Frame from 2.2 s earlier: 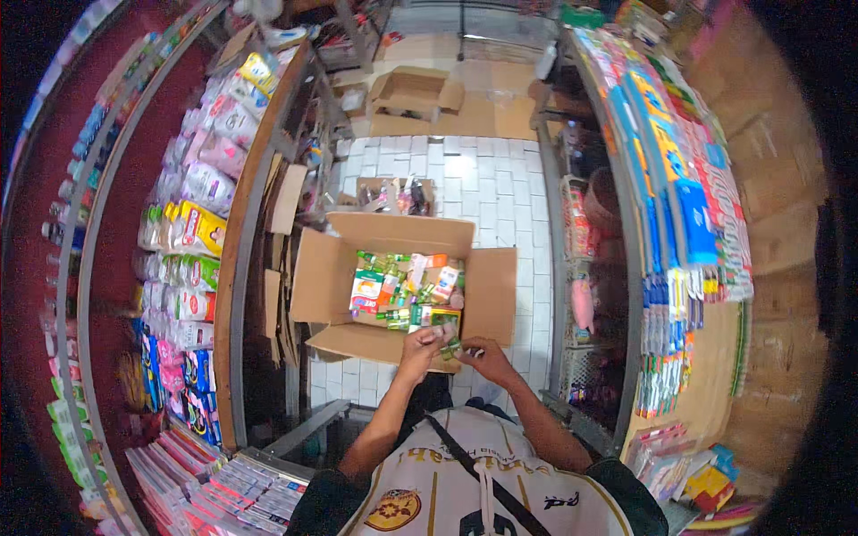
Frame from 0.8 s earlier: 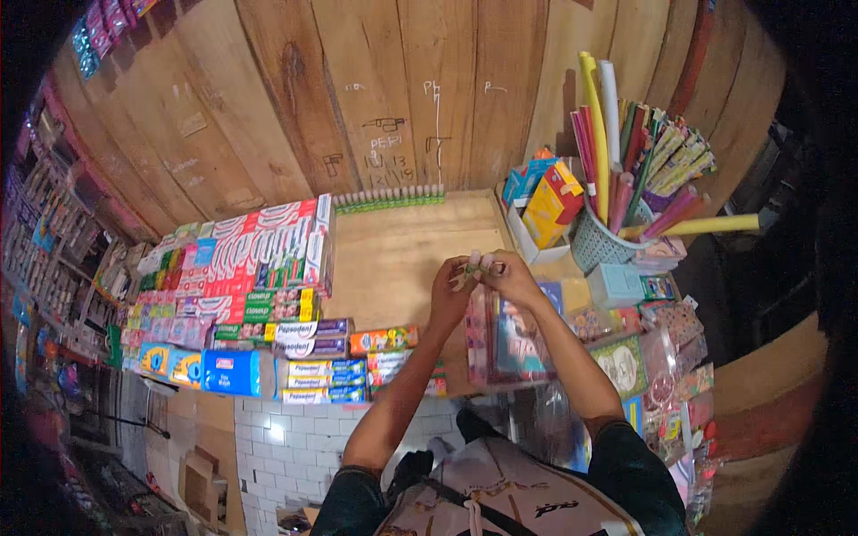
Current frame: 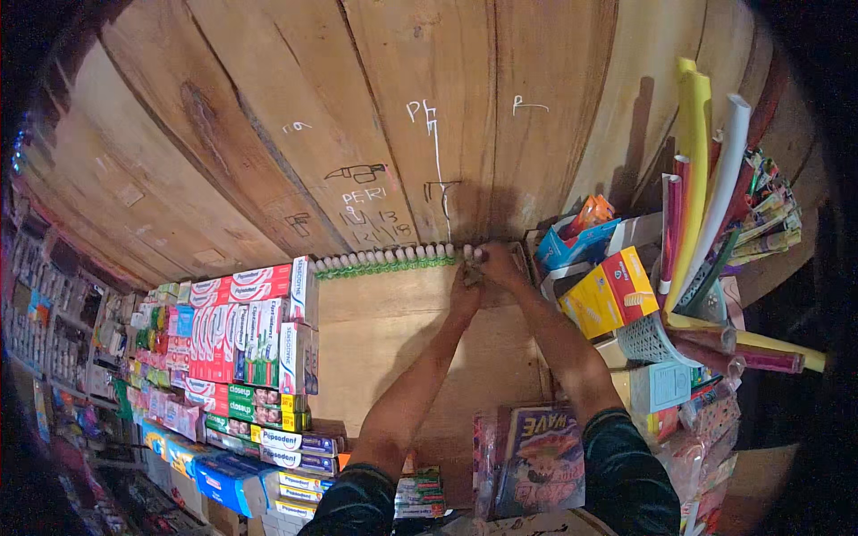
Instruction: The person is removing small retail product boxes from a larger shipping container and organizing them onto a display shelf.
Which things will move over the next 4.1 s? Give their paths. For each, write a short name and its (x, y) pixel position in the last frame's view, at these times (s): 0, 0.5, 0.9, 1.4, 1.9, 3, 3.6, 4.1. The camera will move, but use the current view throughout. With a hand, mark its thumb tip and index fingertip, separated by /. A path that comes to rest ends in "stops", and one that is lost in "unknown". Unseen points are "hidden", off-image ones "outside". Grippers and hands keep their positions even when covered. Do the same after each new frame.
bunch of small green bottles with pale caps: (473, 261) (471, 257) (469, 251) (470, 249) (469, 250) (431, 316) hidden hidden
left hand: (479, 281)/(467, 259) (480, 270)/(475, 256) (485, 261)/(480, 255) (485, 266)/(484, 263) (482, 270)/(473, 260) (376, 459)/(370, 449) outside outside
right hand: (470, 262)/(476, 251) (471, 259)/(473, 249) (470, 261)/(468, 246) (471, 257)/(470, 244) (469, 256)/(470, 243) (395, 447)/(389, 431) outside outside

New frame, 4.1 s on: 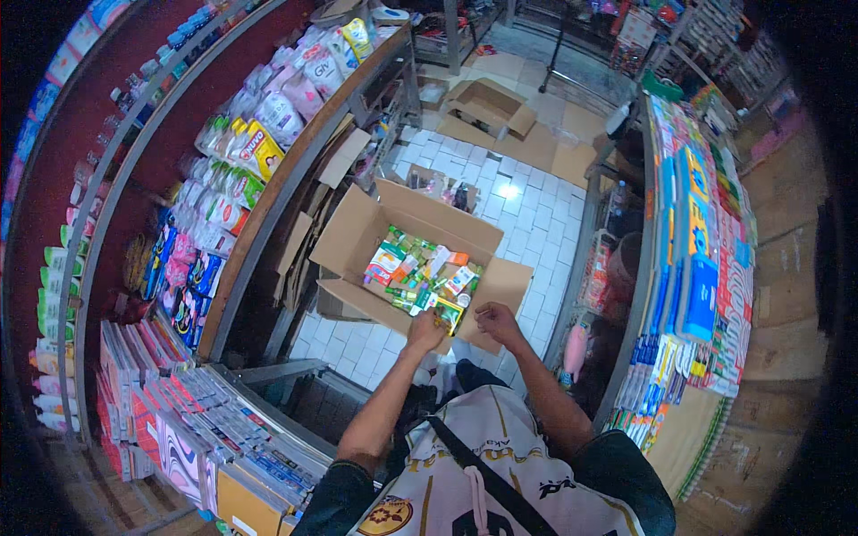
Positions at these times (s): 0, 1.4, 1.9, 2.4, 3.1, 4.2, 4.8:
bunch of small green bottles with pale caps: hidden hidden hidden (406, 275) (414, 289) (410, 268) (427, 286)
left hand: (444, 323)/(438, 315) (386, 289)/(381, 295) (397, 297)/(390, 296) (402, 281)/(403, 278) (420, 284)/(421, 283) (409, 255)/(415, 261) (432, 294)/(432, 293)
right hand: (478, 318)/(478, 314) (400, 241)/(397, 230) (384, 233)/(389, 225) (403, 276)/(403, 250) (458, 276)/(471, 266) (419, 270)/(427, 264) (443, 288)/(447, 286)

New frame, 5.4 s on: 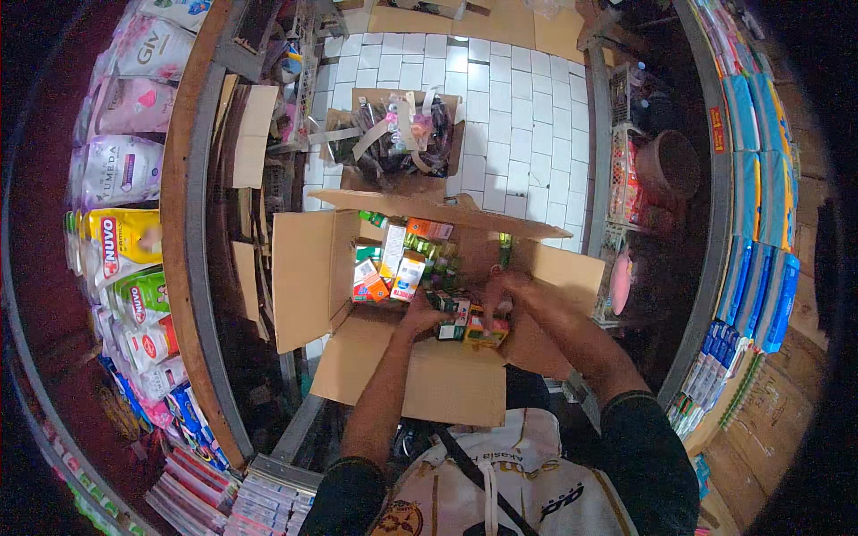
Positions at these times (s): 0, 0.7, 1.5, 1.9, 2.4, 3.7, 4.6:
bunch of small green bottles with pale caps: (437, 287) (436, 284) (396, 265) (408, 269) hidden (455, 316) (515, 329)
pack of yellow and green boxes: (485, 330) (474, 327) (434, 253) (439, 248) stops
pale pink bottle: hidden hidden hidden hidden (498, 284) (482, 250) (482, 250)
left hand: (458, 316)/(440, 281) (454, 307)/(432, 274) (428, 269)/(399, 256) (443, 275)/(405, 259) (453, 315)/(441, 313) (453, 307)/(456, 309) (518, 338)/(515, 311)
right hand: (481, 315)/(477, 303) (481, 325)/(473, 317) (448, 256)/(438, 239) (474, 252)/(476, 246) (468, 307)/(477, 291) (464, 303)/(465, 300) (520, 318)/(506, 316)

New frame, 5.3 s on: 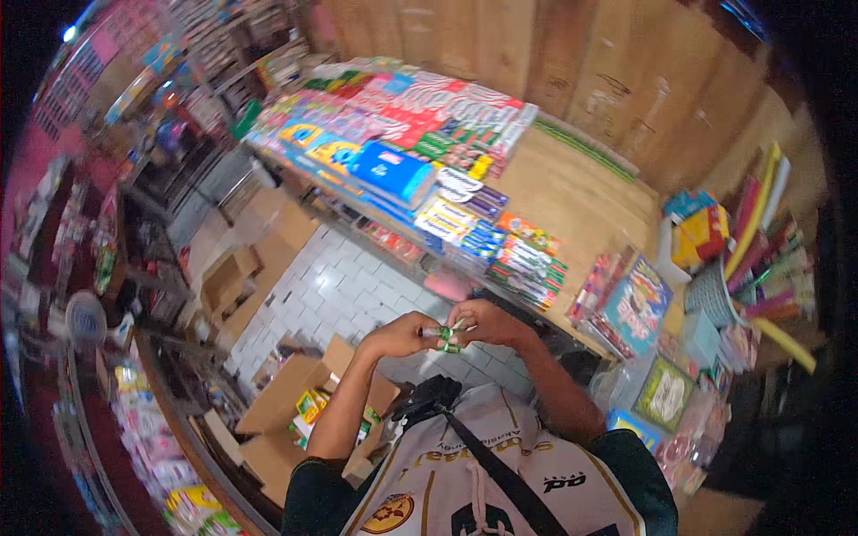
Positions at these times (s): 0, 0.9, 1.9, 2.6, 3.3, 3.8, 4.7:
bunch of small green bottles with pale caps: (449, 336) (654, 185) (634, 188) (633, 190) (644, 180) (644, 180) hidden
left hand: (443, 345)/(442, 341) (654, 185)/(652, 179) (635, 195)/(633, 186) (635, 194)/(634, 193) (625, 198)/(622, 194) (556, 250)/(558, 246) (425, 433)/(423, 430)
right hand: (456, 343)/(452, 331) (651, 187)/(652, 194) (632, 191)/(634, 186) (630, 194)/(633, 186) (638, 205)/(644, 196) (587, 264)/(585, 247) (367, 395)/(363, 392)

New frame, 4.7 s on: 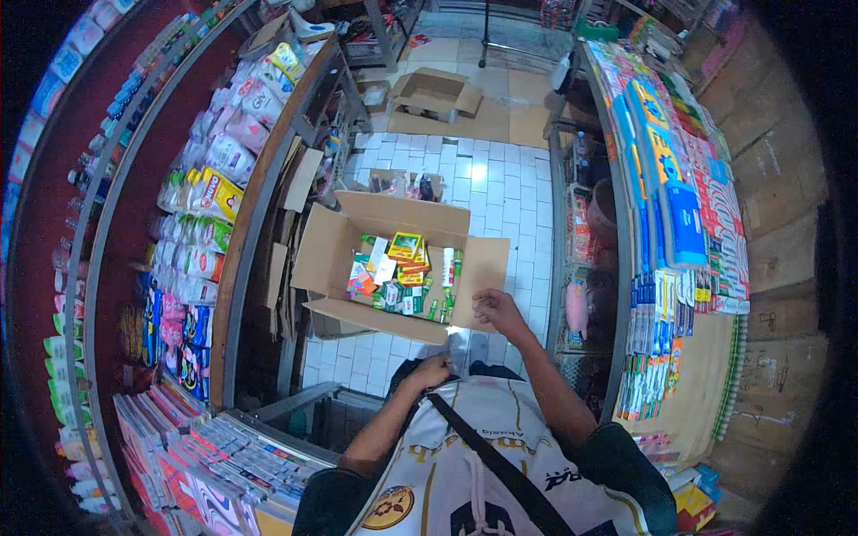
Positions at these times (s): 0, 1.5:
left hand: (454, 372)/(452, 367) (439, 309)/(454, 314)
right hand: (476, 306)/(475, 300) (440, 305)/(445, 302)

